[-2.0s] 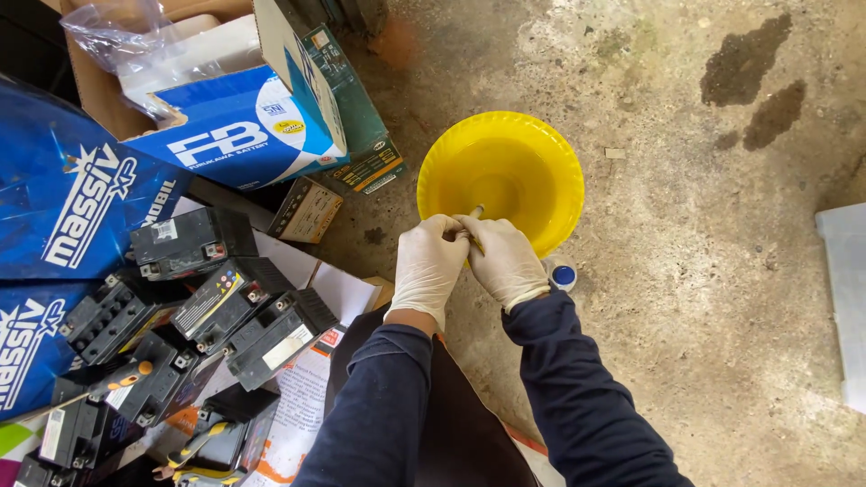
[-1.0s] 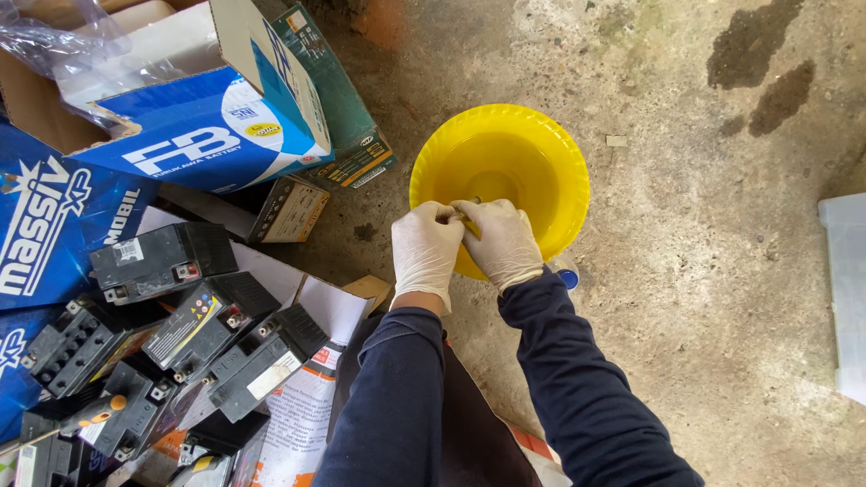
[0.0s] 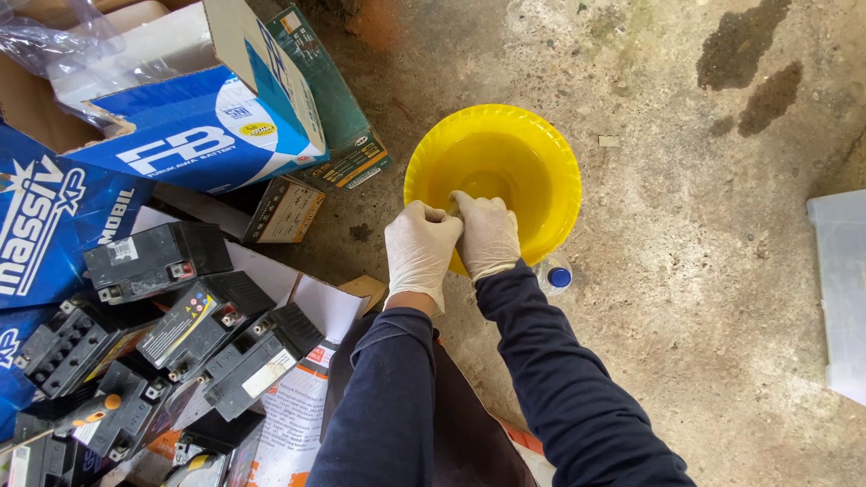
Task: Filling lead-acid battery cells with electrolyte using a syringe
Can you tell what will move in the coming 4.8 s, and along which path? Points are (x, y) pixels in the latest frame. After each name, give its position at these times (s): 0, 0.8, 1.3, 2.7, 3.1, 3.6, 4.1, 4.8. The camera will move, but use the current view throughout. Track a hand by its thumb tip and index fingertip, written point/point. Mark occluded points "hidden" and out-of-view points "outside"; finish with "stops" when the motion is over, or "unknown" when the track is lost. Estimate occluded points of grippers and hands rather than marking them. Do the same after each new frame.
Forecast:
clear plastic syringe: (453, 211) (465, 211) (418, 262) outside outside outside outside outside
left hand: (448, 219)/(444, 220) (441, 238)/(438, 233) (369, 320)/(363, 289) outside outside outside outside outside
right hand: (461, 219)/(453, 197) (466, 220)/(460, 201) (408, 270)/(405, 248) outside outside outside outside outside

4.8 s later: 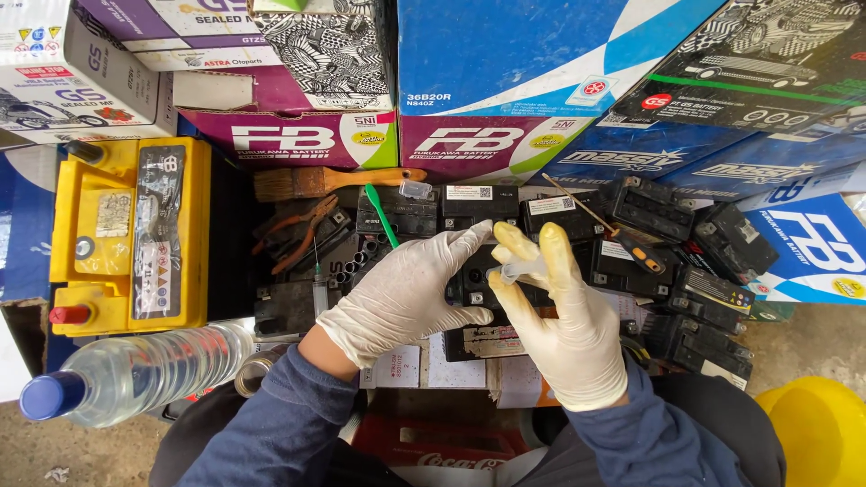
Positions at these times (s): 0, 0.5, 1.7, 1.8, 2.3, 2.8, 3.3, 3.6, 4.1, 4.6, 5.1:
clear plastic syringe: (525, 268) (513, 268) (512, 268) (512, 267) (511, 268) (507, 267) (505, 269) (505, 268) (511, 271) stops
right hand: (498, 281)/(548, 233) (501, 280)/(546, 232) (503, 281)/(546, 237) (499, 280)/(533, 239) (501, 277)/(527, 237) (507, 276)/(523, 232) (503, 273)/(520, 238) (502, 275)/(520, 229) (520, 301)/(513, 218) (518, 245)/(478, 278) (520, 245)/(485, 285)

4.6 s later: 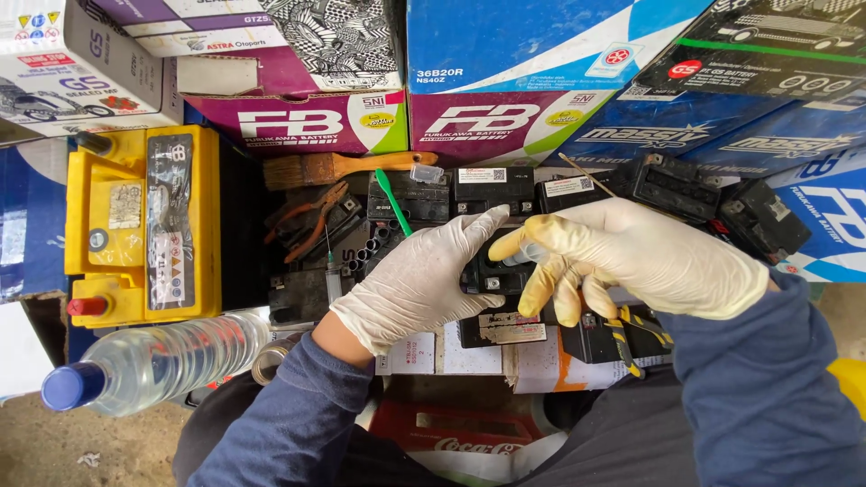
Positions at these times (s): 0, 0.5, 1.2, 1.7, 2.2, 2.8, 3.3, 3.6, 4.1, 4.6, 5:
left hand: (498, 303)/(507, 207) (496, 301)/(508, 207) (499, 302)/(507, 206) (498, 298)/(509, 208) (500, 303)/(508, 207) (495, 302)/(507, 208) (520, 303)/(505, 207) stops
right hand: (536, 222)/(494, 259) (538, 222)/(501, 266) (532, 225)/(497, 267) (530, 247)/(488, 257) (534, 253)/(492, 269) (528, 248)/(491, 266) (526, 246)/(492, 266) (526, 243)/(493, 265) (527, 238)/(495, 265) (525, 241)/(496, 265) (523, 244)/(490, 268)

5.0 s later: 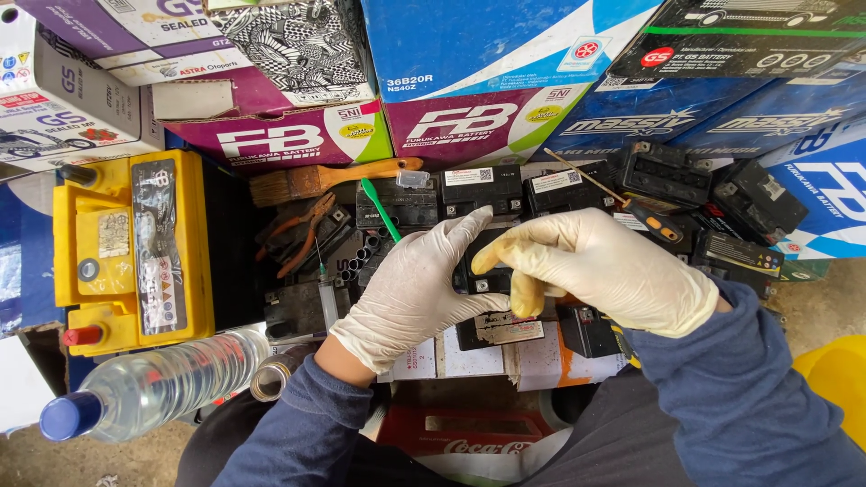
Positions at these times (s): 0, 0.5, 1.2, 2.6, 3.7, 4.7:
clear plastic syringe: (507, 257) (503, 255) (566, 222) (517, 246) (510, 257) (514, 255)
left hand: (513, 308)/(492, 210) (501, 302)/(490, 209) (499, 317)/(494, 237) (505, 306)/(494, 219) (499, 281)/(510, 221) (510, 270)/(520, 246)
right hand: (503, 246)/(473, 271) (501, 249)/(470, 259) (610, 190)/(557, 221) (503, 254)/(479, 228) (506, 266)/(484, 230) (504, 256)/(493, 227)

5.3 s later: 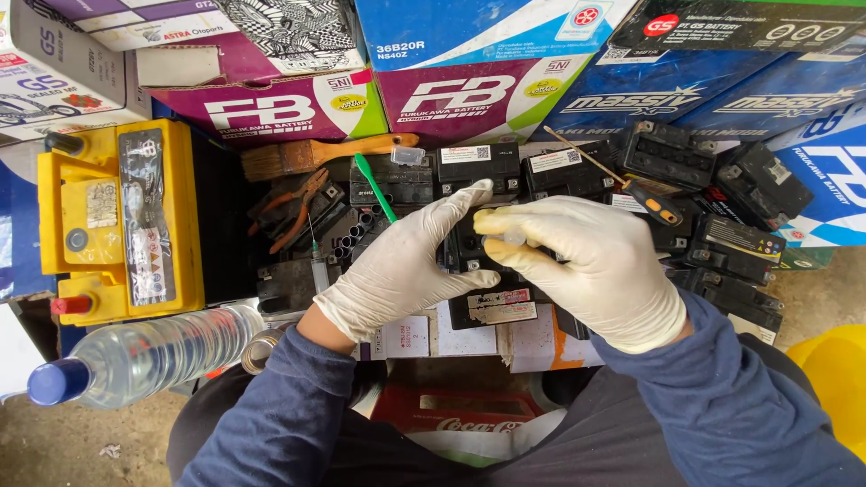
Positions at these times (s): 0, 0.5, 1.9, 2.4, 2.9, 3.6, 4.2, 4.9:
clear plastic syringe: (511, 239) (516, 233) (509, 235) (517, 236) (506, 239) (571, 236) outside outside
small black battery with open cell holes: (491, 246) (490, 241) (485, 241) (485, 243) (486, 242) (506, 247) (746, 341) hidden
left hand: (494, 281)/(486, 189) (493, 281)/(485, 184) (490, 280)/(484, 183) (493, 281)/(485, 184) (493, 279)/(484, 186) (502, 285)/(493, 185) outside (855, 434)/outside
right hand: (489, 247)/(484, 220) (527, 217)/(520, 205) (512, 238)/(512, 199) (509, 241)/(519, 188) (511, 236)/(502, 208) (561, 231)/(555, 196) outside (865, 437)/outside

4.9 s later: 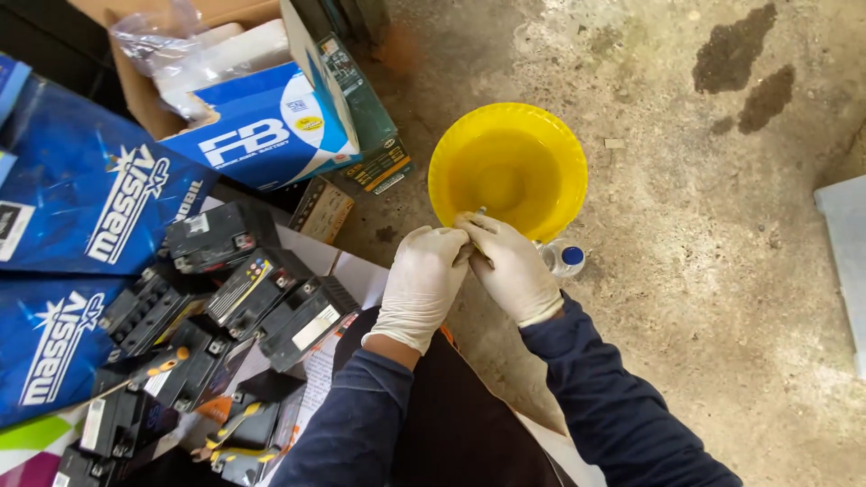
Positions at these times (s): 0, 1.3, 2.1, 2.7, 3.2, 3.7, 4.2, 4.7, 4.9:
clear plastic syringe: (475, 221) (485, 196) (479, 191) (481, 192) (473, 194) (475, 193) (474, 201) (429, 204) (328, 269)
left hand: (466, 252)/(465, 252) (471, 220)/(470, 224) (465, 217)/(468, 204) (471, 195)/(478, 162) (471, 202)/(469, 204) (471, 206)/(469, 210) (468, 211)/(470, 197) (422, 235)/(400, 150) (333, 304)/(283, 249)
right hand: (468, 249)/(455, 222) (474, 214)/(473, 212) (479, 206)/(472, 197) (477, 202)/(476, 190) (477, 200)/(464, 188) (481, 199)/(475, 184) (483, 192)/(477, 182) (423, 225)/(428, 208) (335, 300)/(340, 268)

